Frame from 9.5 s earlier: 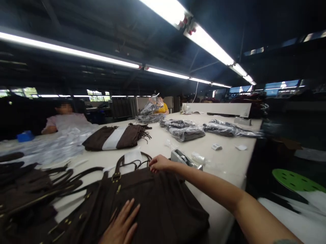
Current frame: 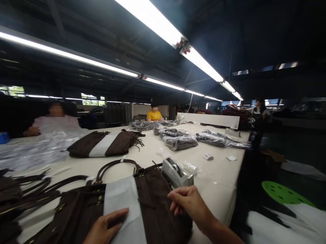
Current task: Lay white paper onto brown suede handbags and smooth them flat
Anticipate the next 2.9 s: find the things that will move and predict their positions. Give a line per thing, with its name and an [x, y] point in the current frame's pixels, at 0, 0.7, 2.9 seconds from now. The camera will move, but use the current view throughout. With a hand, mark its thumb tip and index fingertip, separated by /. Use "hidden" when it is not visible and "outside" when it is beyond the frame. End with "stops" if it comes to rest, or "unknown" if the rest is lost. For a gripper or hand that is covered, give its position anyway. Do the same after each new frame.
left hand: [123, 224]/[128, 213] [117, 227]/[122, 216] unknown
right hand: [170, 195]/[169, 203] [129, 227]/[133, 214] [166, 194]/[167, 203]

